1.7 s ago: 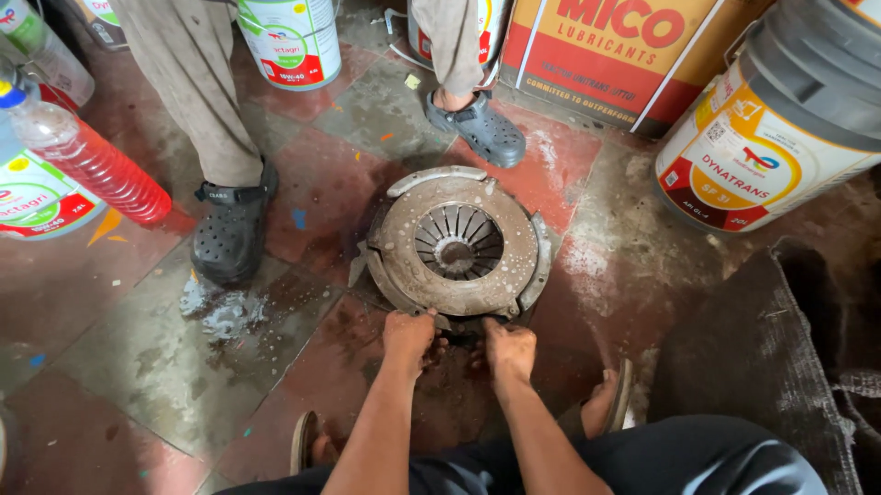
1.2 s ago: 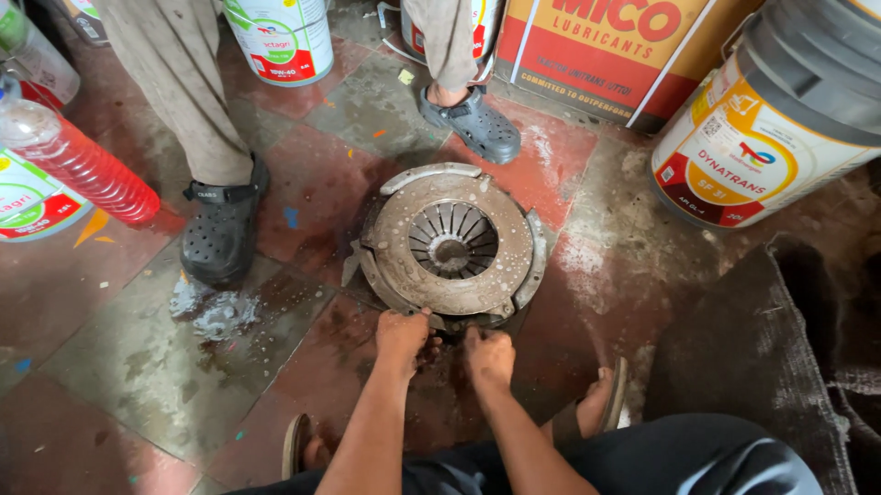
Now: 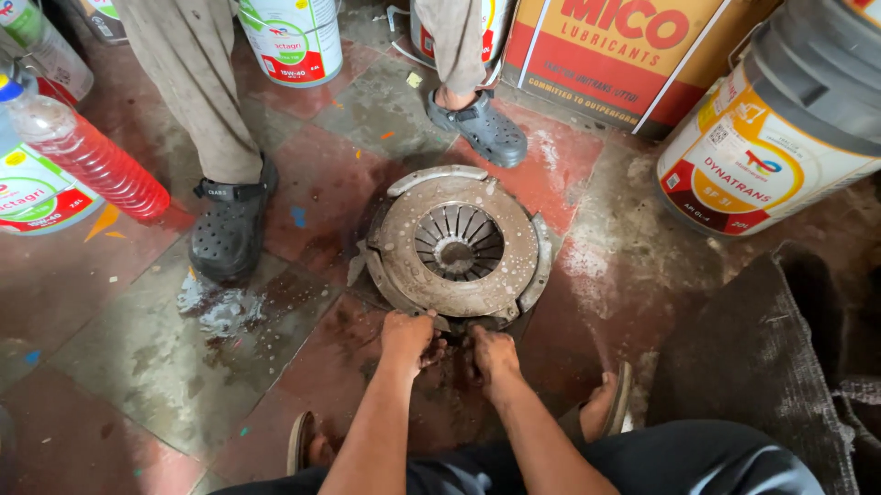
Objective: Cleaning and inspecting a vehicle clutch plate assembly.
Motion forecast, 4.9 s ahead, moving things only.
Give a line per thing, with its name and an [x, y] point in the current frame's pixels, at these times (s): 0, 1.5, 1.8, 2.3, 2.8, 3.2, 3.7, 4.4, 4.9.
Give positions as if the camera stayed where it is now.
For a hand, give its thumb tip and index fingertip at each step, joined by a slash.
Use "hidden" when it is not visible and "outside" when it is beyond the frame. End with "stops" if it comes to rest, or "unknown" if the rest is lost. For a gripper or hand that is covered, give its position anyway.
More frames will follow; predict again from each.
small piece of sandpaper: [471, 327] hidden [512, 318] [474, 331] [506, 323] [510, 317] [492, 323] [489, 335] [506, 315]
left hand: [433, 312]/[429, 321] [438, 309]/[434, 315] [440, 310]/[437, 320] [437, 312]/[431, 319] [408, 298]/[397, 306] [403, 292]/[387, 298] stops
right hand: [473, 328]/[469, 340] [527, 330]/[517, 344] [518, 305]/[505, 329] [482, 326]/[474, 345] [503, 323]/[507, 318] [498, 316]/[500, 320] [489, 324]/[491, 315] [487, 341]/[488, 331] [501, 316]/[495, 307]

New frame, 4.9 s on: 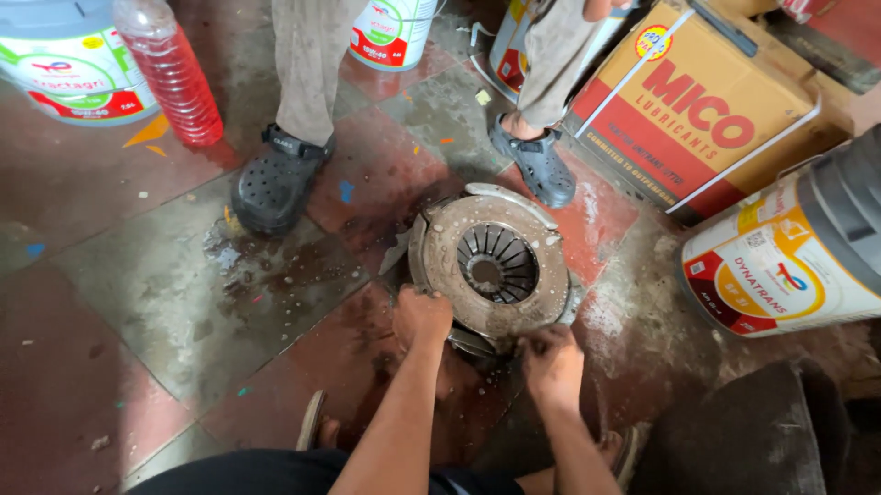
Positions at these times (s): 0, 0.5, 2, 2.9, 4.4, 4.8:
small piece of sandpaper: [531, 341] [542, 314] [508, 328] [502, 340] [496, 348] [504, 346]
left hand: [437, 293]/[418, 292] [438, 290]/[416, 288] [499, 337]/[519, 321] [495, 336]/[501, 327] [483, 352]/[483, 348] [484, 347]/[487, 341]
right hand: [526, 341]/[522, 330] [527, 354]/[505, 339] [518, 319]/[517, 314] [510, 337]/[505, 331] [508, 351]/[508, 344] [518, 353]/[502, 335]

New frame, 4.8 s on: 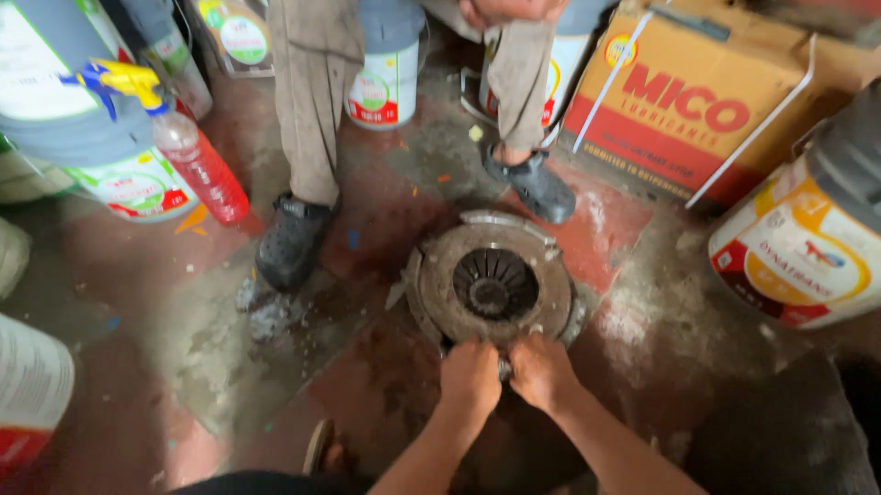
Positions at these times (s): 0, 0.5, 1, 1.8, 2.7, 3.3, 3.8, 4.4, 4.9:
small piece of sandpaper: [504, 367] [506, 370] [533, 365] [552, 373] [539, 379] [559, 362] [532, 375] [546, 358] [541, 360]
left hand: [484, 370]/[487, 364] [488, 368]/[493, 362] [434, 333]/[388, 329] [449, 349]/[428, 343] [446, 345]/[428, 342] stops
right hand: [519, 372]/[501, 356] [505, 373]/[508, 363] [532, 375]/[532, 381] [547, 374]/[545, 371] [526, 410]/[512, 378] [553, 364]/[556, 365] [528, 374]/[536, 373] [539, 361]/[551, 363] [529, 361]/[540, 361]

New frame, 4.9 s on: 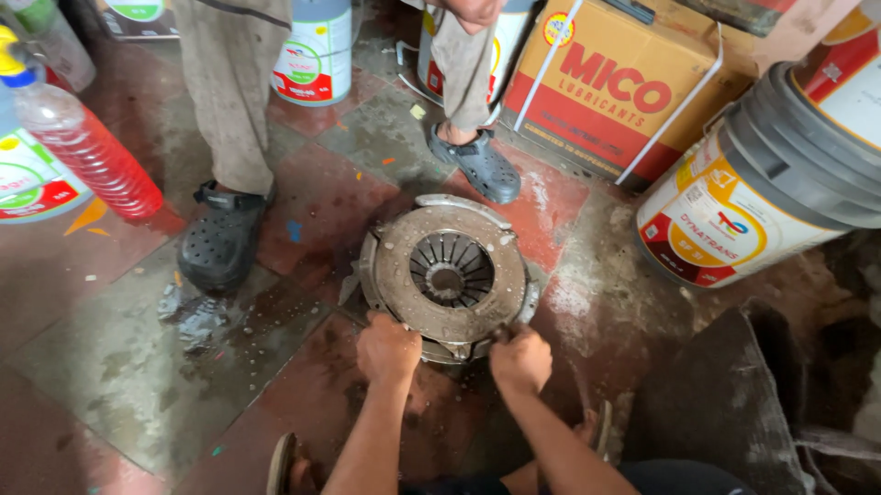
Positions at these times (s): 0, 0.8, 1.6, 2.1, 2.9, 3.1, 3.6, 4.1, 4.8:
round metal clutch pressure plate assembly: [450, 275] [456, 276] [515, 246] [515, 246] [515, 246] [470, 276] [450, 276] stops
small piece of sandpaper: [502, 334] [534, 313] [538, 268] [552, 292] [537, 299] [523, 334] [480, 352] [479, 351] [508, 341]
left hand: [411, 328]/[385, 324] [399, 317]/[377, 311] [469, 243]/[464, 227] [518, 291]/[540, 272] [516, 293]/[516, 277] [424, 271]/[365, 258] [432, 332]/[444, 365] [442, 341]/[468, 361] [455, 355]/[470, 358]
right hand: [492, 336]/[501, 336] [535, 309]/[537, 307] [591, 246]/[521, 249] [594, 269]/[537, 249] [538, 297]/[540, 286] [522, 320]/[522, 317] [472, 354]/[479, 356] [474, 359]/[484, 359] [498, 348]/[509, 344]

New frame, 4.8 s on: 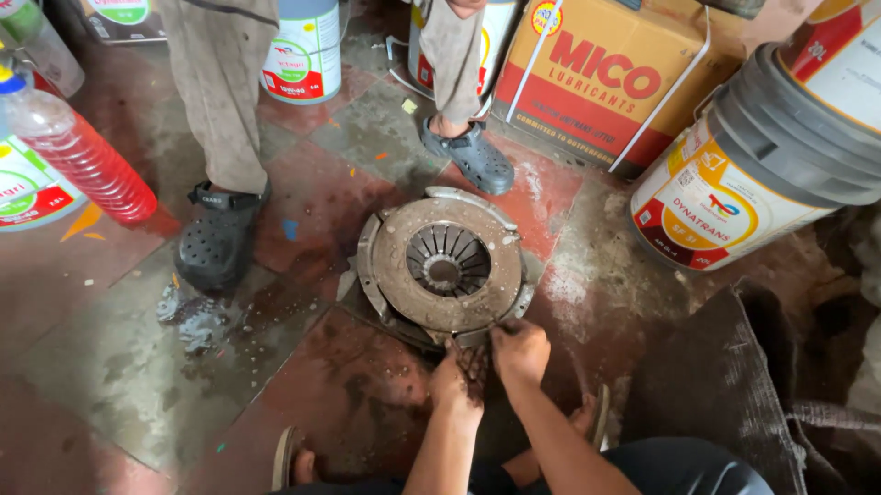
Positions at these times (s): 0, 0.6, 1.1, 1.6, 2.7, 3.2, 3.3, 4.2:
small piece of sandpaper: [501, 326] [497, 331] [485, 328] [483, 335] [504, 332] [507, 333] [510, 325] [498, 338]
left hand: [451, 342]/[465, 344] [450, 345]/[455, 358] [445, 359]/[458, 364] [448, 345]/[451, 358] [464, 334]/[479, 338] [462, 339]/[467, 357] [461, 335]/[477, 343] [448, 335]/[462, 344]
right hand: [492, 333]/[502, 329] [490, 333]/[496, 328] [475, 333]/[481, 329] [478, 342]/[484, 335] [492, 338]/[497, 329] [497, 337]/[501, 327] [507, 331]/[514, 323] [496, 336]/[500, 324]

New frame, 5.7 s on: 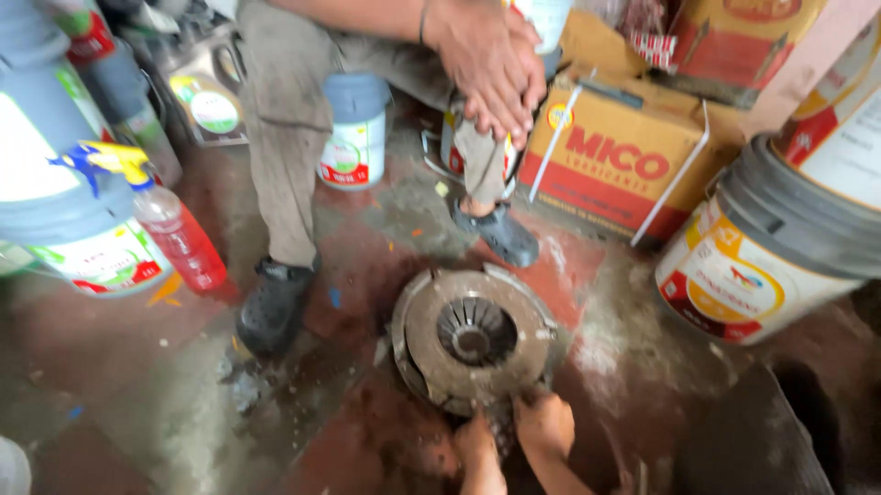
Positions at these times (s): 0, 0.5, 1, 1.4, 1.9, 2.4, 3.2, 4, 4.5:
small piece of sandpaper: [524, 396] [531, 409] [542, 408] [547, 409] [558, 405] [559, 403] [551, 405] [567, 408] [539, 407]
left hand: [475, 393]/[492, 415] [479, 414]/[501, 425] [481, 412]/[495, 427] [485, 414]/[506, 420] [489, 415]/[505, 421] [469, 411]/[487, 422] [464, 413]/[459, 420] [448, 399]/[459, 409] [493, 414]/[494, 425]
right hand: [515, 397]/[524, 396] [522, 412]/[531, 408] [535, 412]/[542, 402] [540, 411]/[544, 402] [553, 406]/[559, 399] [554, 405]/[565, 397] [543, 406]/[545, 401] [561, 410]/[567, 408] [531, 405]/[535, 406]

